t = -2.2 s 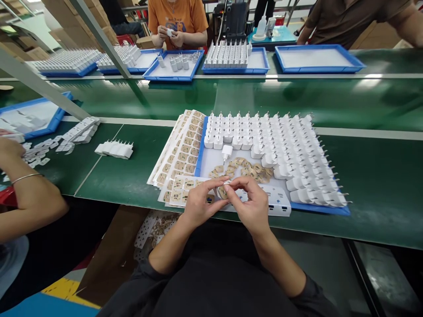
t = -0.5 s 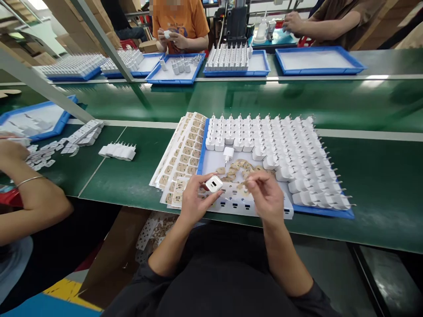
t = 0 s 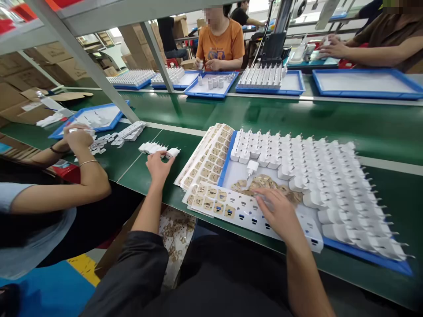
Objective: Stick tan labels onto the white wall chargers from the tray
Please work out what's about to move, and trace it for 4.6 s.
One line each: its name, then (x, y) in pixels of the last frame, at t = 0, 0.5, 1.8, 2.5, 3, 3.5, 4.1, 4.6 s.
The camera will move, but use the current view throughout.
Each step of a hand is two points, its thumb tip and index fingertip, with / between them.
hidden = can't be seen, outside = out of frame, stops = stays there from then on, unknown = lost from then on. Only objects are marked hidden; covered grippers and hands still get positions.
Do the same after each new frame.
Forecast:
white wall charger: (252, 167) (252, 167) (252, 167) (258, 173) (255, 198) (255, 205) stops
white label backing sheet: (248, 214) (248, 215) (248, 207) (263, 214) stops
tan label: (230, 211) (230, 211) (243, 219) (257, 209) (267, 205) (262, 210) (257, 208) (253, 208)
left hand: (174, 158)/(167, 154) (205, 184)/(207, 177) (224, 200)/(228, 195) (256, 182)/(257, 170) (255, 207)/(257, 189) (250, 213)/(252, 197) stops
right hand: (258, 197)/(253, 193) (253, 199)/(247, 196) (248, 214)/(246, 215) (262, 207)/(261, 209) (273, 200)/(271, 200) (271, 204)/(271, 204) (265, 203)/(264, 203) (258, 202)/(260, 202)

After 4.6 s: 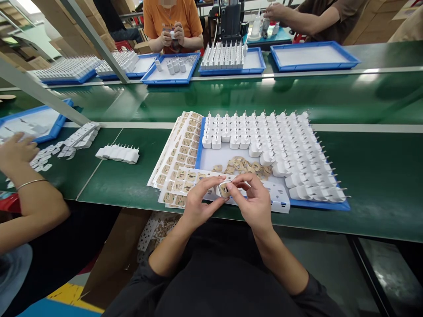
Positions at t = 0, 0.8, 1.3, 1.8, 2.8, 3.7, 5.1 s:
white wall charger: (223, 189) (224, 189) (224, 190) (213, 183) (139, 158) stops
white wall charger: (207, 143) (207, 143) (207, 143) (207, 143) (207, 143) (207, 143) (223, 181)
white label backing sheet: (231, 194) (231, 194) (231, 194) (231, 194) (226, 192) (245, 197) (234, 192)
tan label: (223, 190) (223, 192) (223, 192) (230, 203) hidden hidden hidden
tan label: hidden hidden hidden hidden hidden (208, 188) (231, 196)
left hand: (226, 196)/(225, 181) (224, 197)/(219, 185) (223, 196)/(219, 187) (216, 191)/(209, 178) (179, 167)/(180, 163) (208, 182)/(204, 175) (220, 191)/(216, 176)
right hand: (229, 183)/(231, 183) (227, 186)/(225, 182) (229, 189)/(224, 182) (234, 190)/(233, 191) (228, 177)/(222, 177) (210, 189)/(207, 191) (235, 186)/(235, 188)

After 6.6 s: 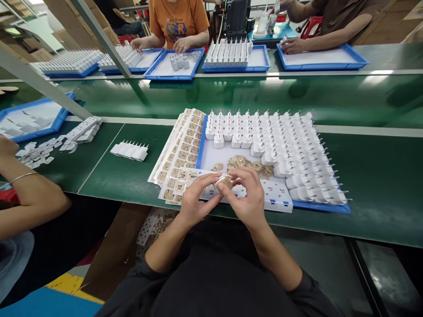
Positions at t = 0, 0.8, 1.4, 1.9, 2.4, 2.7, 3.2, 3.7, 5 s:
white wall charger: (223, 183) (222, 186) (222, 187) (220, 186) (211, 181) (215, 182) (156, 157) (147, 153) hidden
tan label: (224, 184) (222, 189) (222, 190) (220, 188) (242, 163) hidden hidden hidden hidden
left hand: (220, 194)/(220, 179) (221, 193)/(220, 186) (221, 193)/(220, 188) (219, 195)/(216, 183) (213, 189)/(206, 175) (214, 190)/(211, 177) (162, 161)/(153, 153) (154, 157)/(145, 150) (200, 194)/(204, 182)
right hand: (223, 183)/(226, 174) (224, 182)/(225, 181) (225, 183)/(224, 182) (224, 181)/(222, 183) (242, 166)/(239, 160) (213, 189)/(213, 172) (226, 182)/(224, 165) (225, 183)/(222, 175) (218, 180)/(213, 178)

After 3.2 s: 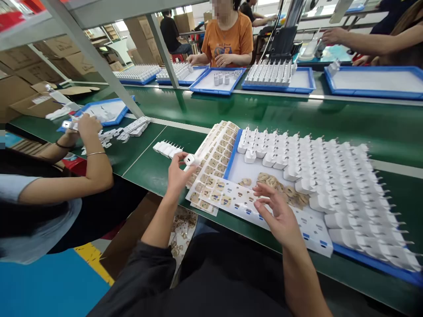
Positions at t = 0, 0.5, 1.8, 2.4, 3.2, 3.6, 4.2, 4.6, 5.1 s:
white wall charger: (192, 161) (182, 156) hidden hidden hidden hidden hidden hidden hidden
white label backing sheet: (254, 209) (254, 209) (259, 216) (260, 212) (265, 209) (265, 210) stops
tan label: hidden hidden hidden hidden (233, 203) (237, 200) (240, 195) (250, 201) (249, 200)
left hand: (195, 166)/(189, 157) (185, 160)/(180, 152) (225, 206)/(230, 195) (220, 198)/(230, 189) (229, 206)/(227, 205) (229, 207)/(226, 204) (236, 193)/(240, 195) (239, 176)/(240, 168) (247, 162)/(253, 157)
right hand: (256, 201)/(257, 184) (254, 202)/(251, 193) (246, 197)/(240, 193) (228, 203)/(226, 204) (232, 209)/(230, 202) (242, 198)/(240, 192) (242, 201)/(243, 192) (259, 202)/(258, 203) (259, 202)/(256, 205)

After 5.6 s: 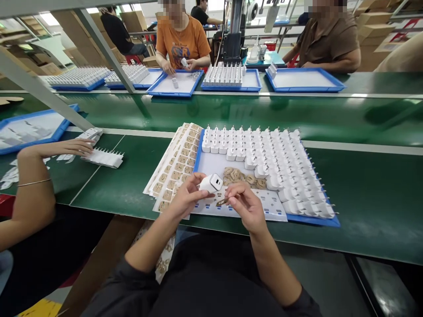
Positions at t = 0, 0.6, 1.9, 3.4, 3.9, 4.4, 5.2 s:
white wall charger: (211, 184) (211, 197) (213, 203) (212, 200) (214, 199) (216, 200) (212, 195)
tan label: (222, 202) (215, 223) (214, 203) (211, 201) (214, 203) (216, 204) (212, 200)
left hand: (210, 190)/(206, 180) (216, 209)/(212, 179) (212, 213)/(216, 192) (212, 209)/(209, 195) (215, 209)/(212, 199) (216, 209)/(213, 199) (209, 204)/(205, 187)
right hand: (229, 197)/(228, 199) (219, 215)/(221, 215) (221, 199)/(222, 199) (215, 201)/(213, 193) (216, 198)/(215, 196) (220, 197)/(216, 194) (219, 198)/(217, 200)

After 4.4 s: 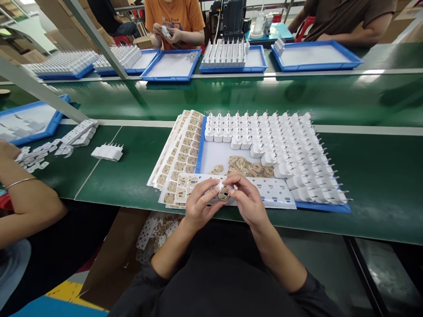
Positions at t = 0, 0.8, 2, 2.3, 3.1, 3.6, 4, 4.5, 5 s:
white wall charger: (223, 191) (220, 186) (132, 160) stops
white wall charger: (280, 171) (280, 171) (280, 171) (280, 171) (280, 171) (280, 171) (280, 171) (280, 171) (289, 169)
tan label: hidden hidden hidden hidden hidden hidden hidden (233, 216) (254, 222)
left hand: (224, 200)/(222, 190) (216, 195)/(211, 178) (176, 169)/(177, 166) (187, 186)/(191, 179) (188, 194)/(193, 183) (188, 193)/(193, 182) (188, 193)/(194, 182) (208, 176)/(216, 166) (280, 171)/(290, 175)
right hand: (228, 187)/(223, 185) (227, 189)/(226, 191) (250, 182)/(245, 177) (202, 197)/(198, 193) (194, 193)/(191, 191) (192, 195)/(191, 194) (192, 193)/(192, 195) (240, 211)/(238, 213) (261, 218)/(261, 221)

